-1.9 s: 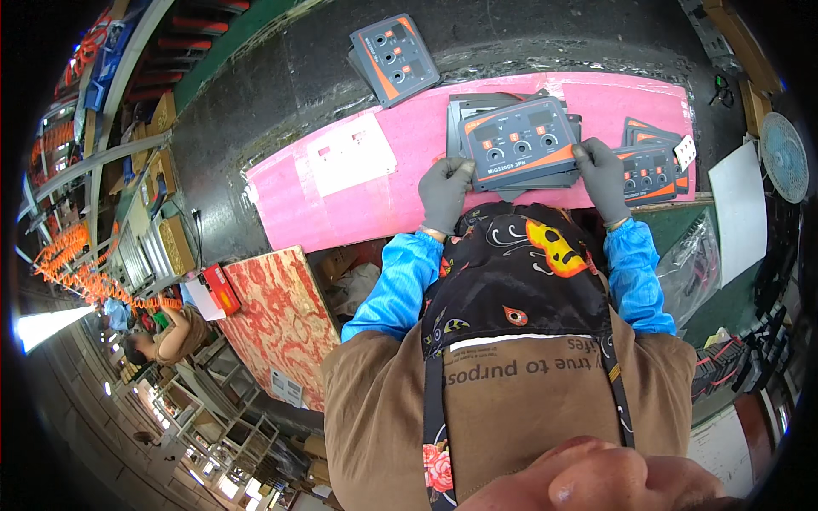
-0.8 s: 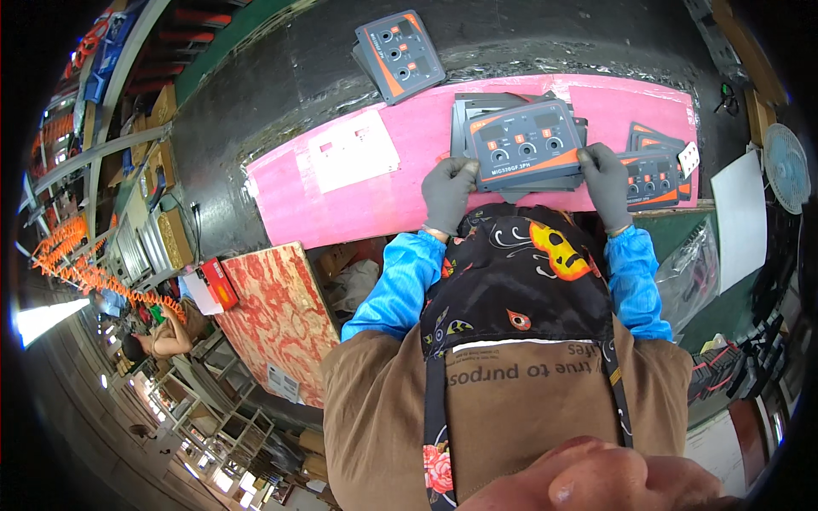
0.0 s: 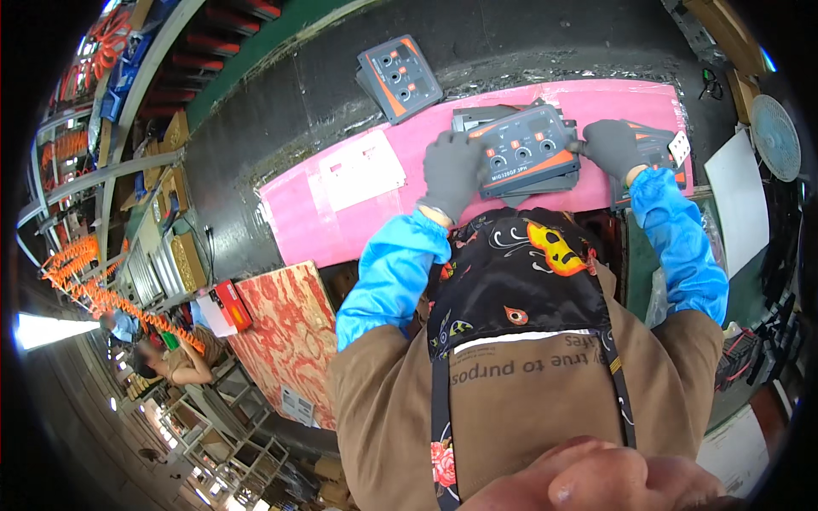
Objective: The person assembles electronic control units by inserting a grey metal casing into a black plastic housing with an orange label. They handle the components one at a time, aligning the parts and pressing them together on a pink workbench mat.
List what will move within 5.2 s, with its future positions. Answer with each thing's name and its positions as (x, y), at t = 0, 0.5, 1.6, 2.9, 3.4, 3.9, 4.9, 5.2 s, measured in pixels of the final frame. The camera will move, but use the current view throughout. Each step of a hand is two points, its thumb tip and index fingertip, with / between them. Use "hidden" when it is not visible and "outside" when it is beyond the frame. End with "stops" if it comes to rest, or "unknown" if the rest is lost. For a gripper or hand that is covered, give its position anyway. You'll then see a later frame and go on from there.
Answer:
grey and orange labelled panel: (521, 151) (536, 140) (392, 78) stops
grey and orange adhesive label: (656, 160) (656, 160) (636, 174) (596, 106) (532, 104) (545, 111) (512, 124) (547, 127)
white backing sheet: hidden hidden hidden hidden hidden hidden (532, 131) (511, 122)
left hand: (493, 176)/(476, 147) (510, 189)/(524, 145) (379, 98)/(381, 95) (543, 102)/(522, 94) (540, 140)/(543, 145) (542, 136)/(548, 137) (544, 145)/(537, 152) (423, 138)/(450, 139)
right hand: (577, 147)/(591, 138) (575, 117)/(577, 140) (633, 174)/(653, 162) (605, 148)/(604, 112) (559, 166)/(552, 123) (563, 160)/(557, 119) (554, 166)/(540, 126) (600, 119)/(572, 117)

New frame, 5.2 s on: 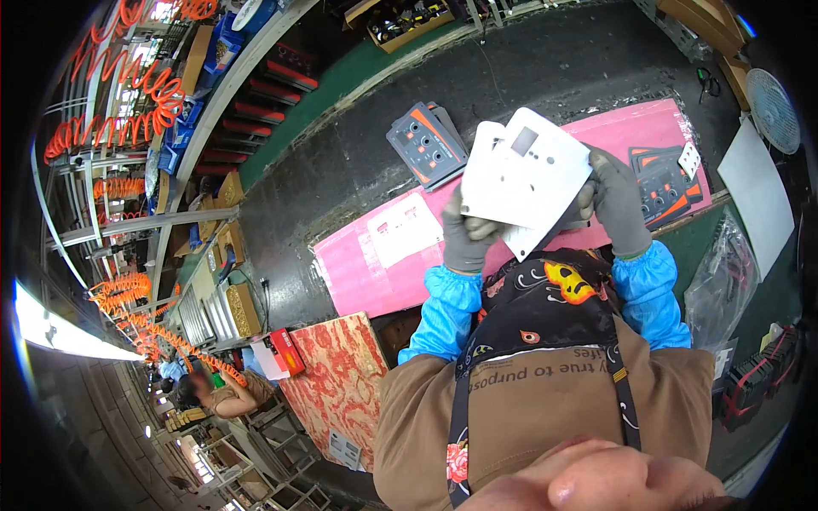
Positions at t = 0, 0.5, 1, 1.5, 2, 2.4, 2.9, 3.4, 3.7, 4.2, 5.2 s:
grey and orange adhesive label: (547, 172) (590, 138) (535, 143) (470, 102) (433, 188) (401, 192) (408, 202) (402, 234) (410, 227) (424, 223) (530, 226)
white backing sheet: (496, 179) (425, 214) (397, 229) stops
grey metal plate with holes: (563, 167) (563, 167) (563, 167) (538, 202) (544, 199) (600, 159) (559, 192) (548, 192) (541, 191) (547, 189) (550, 232)
left hand: (449, 196)/(471, 195) (394, 244)/(396, 250) (499, 155)/(490, 162) (434, 148)/(433, 161) (419, 212)/(422, 220) (386, 226)/(394, 230) (387, 234)/(395, 239) (389, 261)/(396, 265) (399, 253)/(405, 256) (409, 251)/(413, 255) (488, 234)/(491, 243)
right hand: (597, 155)/(574, 158) (652, 148)/(640, 142) (583, 166)/(589, 154) (572, 211)/(561, 192) (578, 213)/(556, 201) (581, 201)/(592, 189) (557, 242)/(562, 232) (566, 226)/(564, 217) (549, 240)/(527, 203) (550, 206)/(537, 186) (597, 216)/(584, 216)

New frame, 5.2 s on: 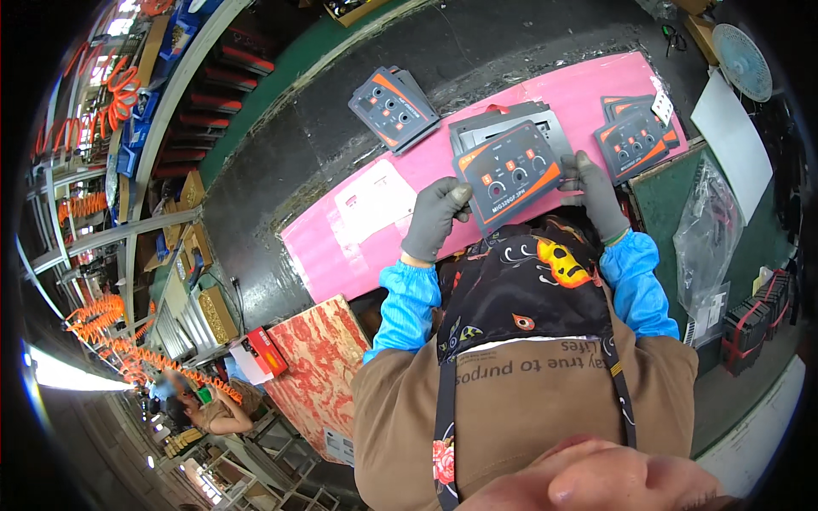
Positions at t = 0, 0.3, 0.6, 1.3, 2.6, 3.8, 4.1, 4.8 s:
grey and orange adhesive label: (510, 175) (527, 167) (522, 153) stops
grey metal plate with holes: (530, 183) (526, 143) (523, 155) stops
left hand: (467, 185)/(470, 196) (479, 168)/(480, 177) (477, 153)/(474, 161) (478, 158)/(476, 164) (479, 159)/(477, 163) (481, 158)/(475, 164) (484, 153)/(458, 156) (489, 162)/(475, 160)
right hand: (578, 159)/(563, 164) (578, 167)/(577, 173) (570, 150)/(573, 151) (569, 154)/(570, 155) (569, 153)/(571, 153) (567, 152)/(573, 153) (572, 151)/(579, 143) (558, 152)/(560, 139)

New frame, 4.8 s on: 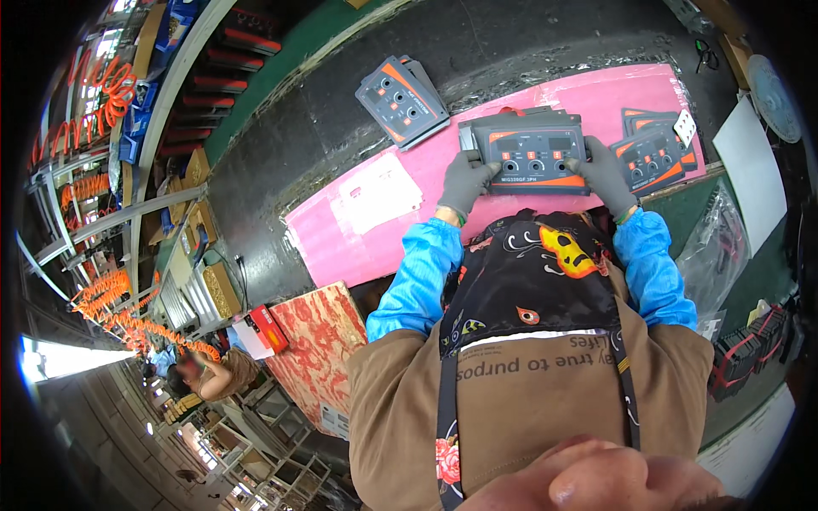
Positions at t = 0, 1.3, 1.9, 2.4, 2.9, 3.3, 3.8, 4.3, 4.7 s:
grey and orange adhesive label: (536, 158) (398, 102) stops
grey and orange adhesive label: (648, 160) (639, 158) (636, 143) (600, 141) (603, 147) (562, 144) (525, 134) (511, 141) (534, 129)
white backing sheet: hidden hidden hidden hidden hidden hidden hidden (497, 148) (477, 147)
left hand: (497, 165)/(484, 160) (503, 159)/(514, 146) (585, 185)/(579, 172) (553, 142)/(560, 145) (571, 150)/(564, 152) (531, 168)/(542, 165) (548, 167)/(547, 169) (545, 166)/(542, 170) (417, 167)/(443, 174)
right hand: (570, 165)/(573, 149) (614, 189)/(631, 168) (641, 179)/(646, 164) (579, 170)/(576, 143) (564, 176)/(575, 140) (546, 192)/(550, 158) (554, 189)/(555, 149) (558, 181)/(546, 148) (590, 137)/(568, 135)

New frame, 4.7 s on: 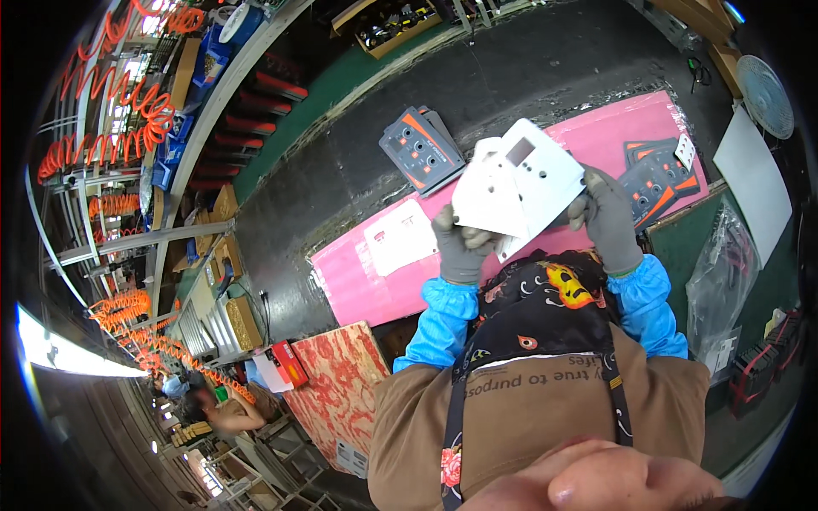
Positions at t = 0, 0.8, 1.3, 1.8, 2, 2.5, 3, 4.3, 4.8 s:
grey and orange adhesive label: (539, 172) (572, 163) (560, 173) (519, 158) (513, 162) (525, 196) stops
white backing sheet: (488, 192) (405, 236) (388, 243) (400, 236) stops
grey metal plate with holes: (528, 186) (528, 186) (528, 186) (528, 186) (528, 186) (528, 186) (528, 186) (531, 207) (531, 207)
left hand: (436, 211)/(459, 218) (379, 267)/(376, 275) (423, 224)/(415, 218) (508, 180)/(500, 187) (492, 197)/(483, 199) (479, 213)/(477, 219) (485, 213)/(482, 219) stops
right hand: (590, 175)/(571, 175) (639, 166)/(629, 156) (630, 178)/(619, 162) (518, 235)/(513, 209) (567, 179)/(579, 154) (581, 198)/(575, 202) (571, 201)/(575, 201) stops

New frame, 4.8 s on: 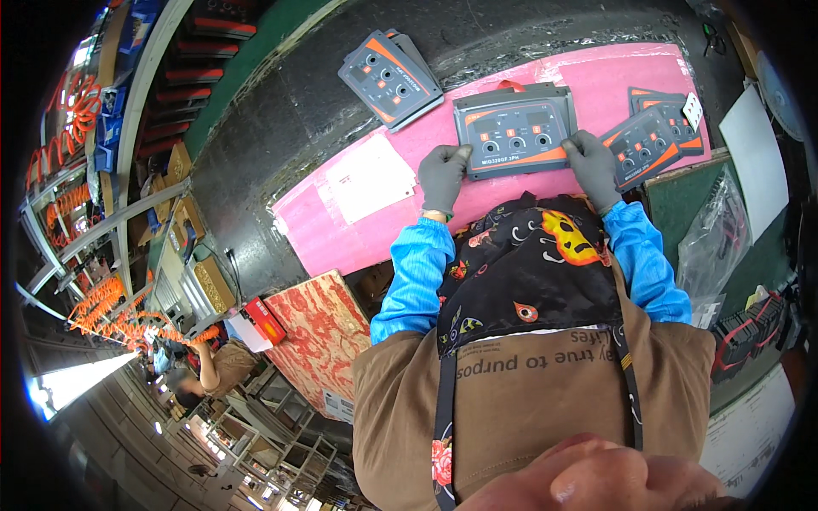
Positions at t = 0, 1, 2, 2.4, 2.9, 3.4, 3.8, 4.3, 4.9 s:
grey and orange adhesive label: (515, 135) (514, 136) (521, 130) (517, 127) (394, 83) (385, 74) (393, 70) stops
grey metal plate with holes: (515, 141) (513, 146) (537, 156) (530, 163) (383, 97) hidden hidden hidden hidden
grey and orange adhesive label: (640, 148) (640, 148) (640, 148) (640, 148) (637, 153) (639, 142) (644, 153) (623, 110) (620, 161)
red strap: (510, 86) (510, 86) (510, 86) (510, 86) (510, 86) (510, 86) (510, 86) (505, 113) (435, 146)
left hand: (468, 148)/(464, 155) (472, 149)/(458, 154) (545, 172)/(547, 128) (531, 149)/(543, 124) (372, 92)/(360, 82) (364, 78)/(339, 80) (401, 66)/(370, 55) (496, 129)/(494, 97) (437, 163)/(415, 149)
right hand: (567, 144)/(572, 147) (563, 143)/(570, 142) (568, 101)/(574, 95) (572, 102)/(575, 92) (616, 135)/(633, 115) (607, 173)/(619, 152) (681, 154)/(683, 136) (684, 122)/(685, 112) (663, 120)/(657, 111)

